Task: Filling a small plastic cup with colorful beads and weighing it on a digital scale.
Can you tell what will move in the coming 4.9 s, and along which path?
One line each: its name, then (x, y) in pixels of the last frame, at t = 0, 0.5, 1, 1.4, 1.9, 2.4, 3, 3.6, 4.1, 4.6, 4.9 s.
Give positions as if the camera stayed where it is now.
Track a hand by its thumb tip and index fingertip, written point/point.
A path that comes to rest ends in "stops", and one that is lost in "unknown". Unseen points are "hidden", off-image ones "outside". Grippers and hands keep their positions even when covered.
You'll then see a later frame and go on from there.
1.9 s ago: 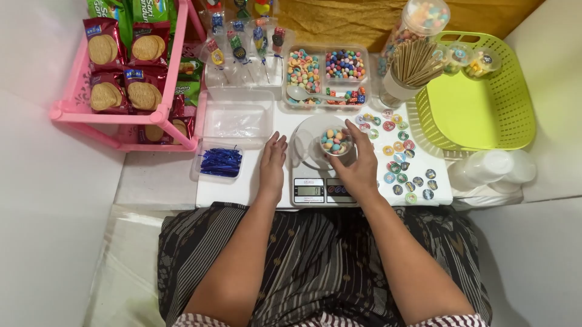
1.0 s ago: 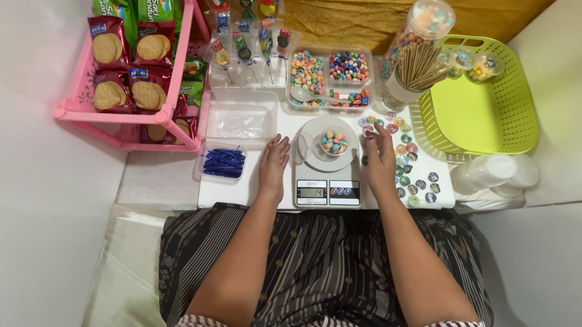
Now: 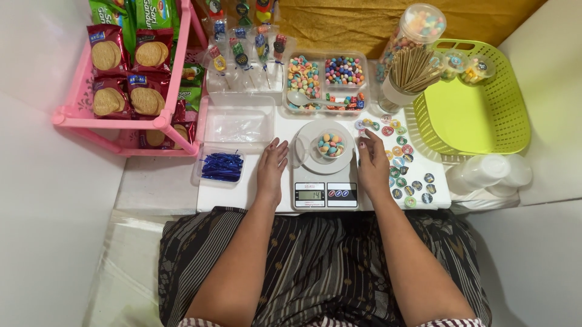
small clear lidded cup of pastel beads: (330, 146) (330, 146) (330, 146) (330, 146) (330, 146) (330, 146) (330, 146) (334, 150) (325, 158) stops
left hand: (271, 145)/(276, 140) (272, 145)/(275, 140) (271, 148)/(274, 141) (275, 150)/(276, 143) (276, 150)/(277, 144) (277, 150)/(277, 143) (276, 154)/(278, 146) (273, 160)/(274, 148) (320, 171)/(310, 151) stops
right hand: (363, 145)/(365, 130) (360, 146)/(364, 130) (330, 195)/(353, 138) (330, 197)/(350, 139) (331, 196)/(353, 142) (332, 195)/(351, 141) (332, 171)/(359, 131) (328, 163)/(349, 129) (320, 176)/(340, 135) (337, 162)/(334, 149) (335, 162)/(334, 151)

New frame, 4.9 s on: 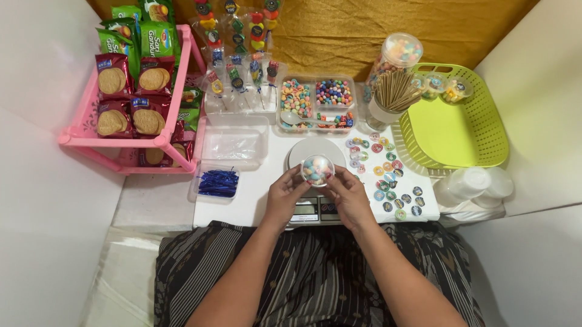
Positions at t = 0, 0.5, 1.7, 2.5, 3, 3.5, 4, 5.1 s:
small clear lidded cup of pastel beads: (316, 171) (316, 170) (316, 190) (324, 184) (323, 183) (326, 180) (326, 181) (317, 174)
left hand: (311, 184)/(302, 165) (315, 183)/(304, 161) (303, 175)/(311, 186) (315, 179)/(319, 172) (316, 180)/(319, 172) (318, 184)/(319, 170) (319, 184)/(317, 170) (306, 174)/(307, 165)
right hand: (327, 175)/(326, 165) (330, 171)/(325, 163) (331, 174)/(317, 182) (346, 171)/(326, 173) (341, 169)/(326, 176) (343, 165)/(326, 169) (341, 166)/(326, 170) (328, 172)/(323, 164)

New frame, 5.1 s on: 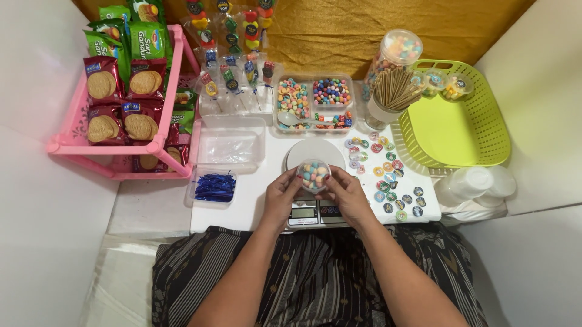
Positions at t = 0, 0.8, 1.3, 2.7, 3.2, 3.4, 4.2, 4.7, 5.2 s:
small clear lidded cup of pastel beads: (313, 176) (314, 171) (314, 170) (311, 165) (311, 165) (311, 165) (311, 165) (311, 165) (306, 167)
small round dark sticker: (393, 184) (393, 184) (393, 184) (393, 184) (393, 184) (393, 184) (400, 179) (390, 165) (313, 166)
left hand: (302, 177)/(303, 167) (308, 184)/(301, 166) (305, 178)/(300, 165) (358, 241)/(362, 214) (358, 240)/(363, 213) (357, 240)/(363, 210) (357, 240)/(361, 209) (357, 224)/(361, 199) (308, 181)/(294, 157)
right hand: (325, 175)/(319, 166) (319, 181)/(320, 165) (324, 175)/(320, 166) (374, 191)/(364, 180) (411, 191)/(403, 186) (405, 195)/(398, 185) (406, 184)/(401, 180) (402, 162)/(399, 157) (322, 168)/(319, 163)

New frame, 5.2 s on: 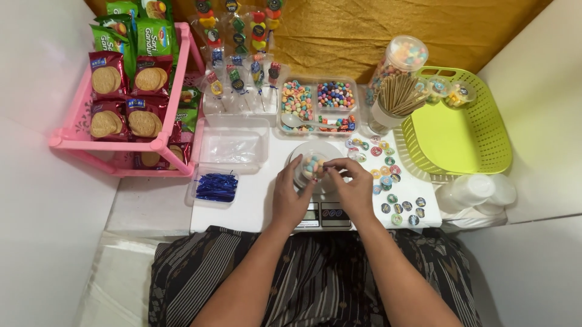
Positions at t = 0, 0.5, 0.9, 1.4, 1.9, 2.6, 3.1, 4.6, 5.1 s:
small clear lidded cup of pastel beads: (311, 169) (311, 171) (317, 170) (323, 172) (325, 172) (320, 170) (317, 167) stops
left hand: (314, 183)/(300, 158) (316, 182)/(304, 157) (316, 184)/(305, 156) (322, 187)/(313, 157) (320, 188)/(311, 157) (314, 186)/(305, 157) (310, 178)/(303, 156) (306, 172)/(302, 155) (300, 171)/(301, 157)
right hand: (328, 170)/(326, 164) (321, 166)/(315, 164) (325, 169)/(328, 158) (325, 171)/(327, 159) (324, 174)/(328, 159) (324, 175)/(325, 158) (326, 168)/(324, 157) (320, 173)/(322, 153) (328, 171)/(325, 156)

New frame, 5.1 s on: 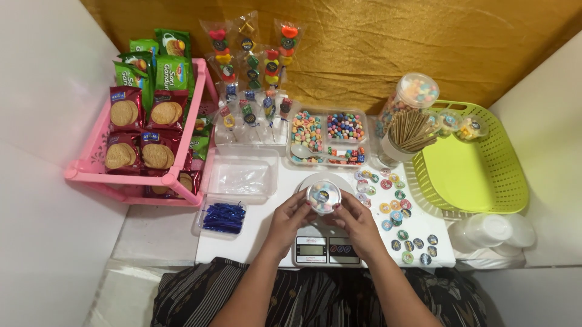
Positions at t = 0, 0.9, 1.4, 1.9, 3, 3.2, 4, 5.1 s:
small clear lidded cup of pastel beads: (323, 197) (323, 198) (325, 197) (335, 193) (438, 155) (441, 154) (479, 152) (479, 152)
small clear cup with hinged lid: (491, 230) (491, 230) (491, 230) (491, 230) (491, 230) (491, 230) (488, 224) (315, 203)
small round dark sticker: (323, 195) (322, 198) (324, 196) (334, 192) (437, 153) (440, 152) (482, 150) (482, 150)
left hand: (308, 204)/(308, 189) (311, 206)/(311, 188) (313, 204)/(313, 187) (308, 199)/(315, 184) (326, 207)/(326, 192) (327, 208)/(326, 194) (321, 213)/(325, 195) (331, 215)/(314, 181)
right hand: (336, 205)/(333, 189) (338, 203)/(335, 187) (340, 202)/(336, 187) (347, 198)/(344, 183) (444, 167)/(440, 157) (439, 162)/(445, 156) (478, 227)/(496, 212) (335, 206)/(325, 195)

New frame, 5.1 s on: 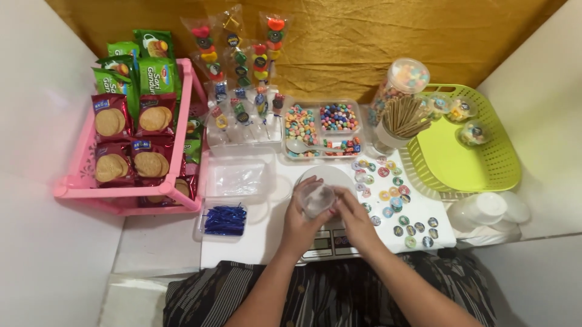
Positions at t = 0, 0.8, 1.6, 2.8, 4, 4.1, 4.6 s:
clear plastic spoon: (308, 147) (316, 137) (312, 138) (320, 147) (328, 197) (325, 196) (330, 193)
right hand: (337, 200)/(325, 190) (328, 139)/(328, 132) (322, 130)/(320, 129) (350, 141)/(341, 139) (342, 197)/(332, 195) (338, 199)/(328, 197) (346, 198)/(336, 195)

